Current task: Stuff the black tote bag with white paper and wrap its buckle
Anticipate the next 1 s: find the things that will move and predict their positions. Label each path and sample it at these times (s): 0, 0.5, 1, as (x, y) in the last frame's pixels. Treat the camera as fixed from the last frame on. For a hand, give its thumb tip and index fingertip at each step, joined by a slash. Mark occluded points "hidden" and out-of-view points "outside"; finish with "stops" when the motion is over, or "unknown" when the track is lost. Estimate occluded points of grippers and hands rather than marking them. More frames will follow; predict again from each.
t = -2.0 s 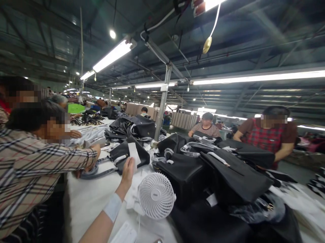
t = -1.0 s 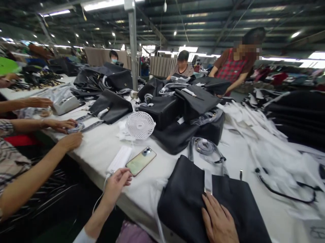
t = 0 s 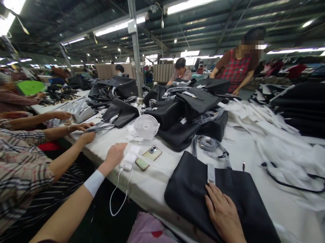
long translucent plastic strip: (140, 157) (148, 161) (144, 166)
left hand: (122, 149)/(127, 143) (169, 178)/(166, 179) (168, 170)/(168, 179)

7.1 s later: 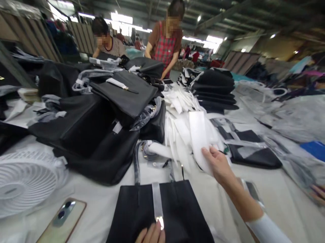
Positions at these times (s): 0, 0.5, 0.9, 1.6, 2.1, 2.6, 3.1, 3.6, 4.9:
black tote bag with buckle: (158, 219) (158, 219) outside outside outside outside outside (161, 238) (158, 234)
white padding paper strip: (200, 140) (226, 234) (216, 222) (202, 219) (203, 217) (206, 228) (206, 231) (200, 216) (200, 221)
right hand: (202, 150)/(198, 148) outside outside outside outside outside outside (210, 219)/(202, 204) (224, 234)/(217, 221)

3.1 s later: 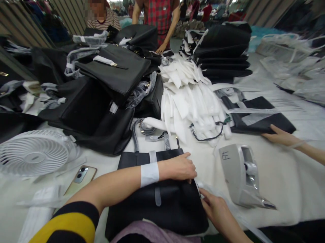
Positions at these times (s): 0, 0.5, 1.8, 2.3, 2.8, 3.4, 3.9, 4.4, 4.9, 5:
black tote bag with buckle: (156, 194) (156, 187) (155, 186) (153, 178) (153, 178) (149, 177) (149, 179) (146, 181) (142, 180) (142, 178)
white padding paper strip: (196, 184) (191, 172) (193, 177) (197, 179) stops
white padding paper strip: hidden hidden hidden hidden outside outside outside (4, 220) outside outside
long translucent plastic strip: (239, 217) hidden (204, 193) (136, 199) (48, 207) stops
left hand: (191, 183)/(187, 177) (193, 178)/(191, 177) (196, 181)/(192, 173) (197, 168)/(195, 166) (106, 168)/(112, 162) (87, 194)/(92, 193) (107, 191)/(101, 201) (116, 192)/(117, 193) (118, 201)/(114, 188) (118, 199)/(115, 190)
right hand: (199, 197)/(192, 194) (198, 173)/(194, 164) (212, 185)/(208, 177) (188, 131)/(187, 132) (127, 188)/(123, 175) (117, 198)/(121, 198) (118, 197)/(122, 199) (116, 199)/(119, 188) (115, 190)/(121, 175) (114, 188)/(118, 175)

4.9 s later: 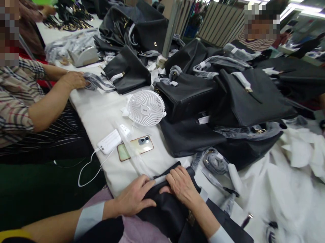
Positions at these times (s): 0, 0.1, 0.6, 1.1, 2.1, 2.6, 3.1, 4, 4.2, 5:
black tote bag with buckle: (185, 213) (187, 212) outside stops
white padding paper strip: (161, 179) (162, 178) (199, 189) outside stops
long translucent plastic strip: (133, 154) (133, 154) (133, 154) (133, 154) outside outside hidden outside outside (190, 242)
left hand: (155, 199)/(157, 183) (155, 196)/(156, 185) (158, 199)/(168, 187) (169, 224)/(186, 215) (170, 227)/(186, 229) unknown
right hand: (159, 187)/(167, 180) (158, 184)/(164, 176) (164, 175)/(163, 169) (188, 237)/(191, 221) outside outside outside outside outside outside

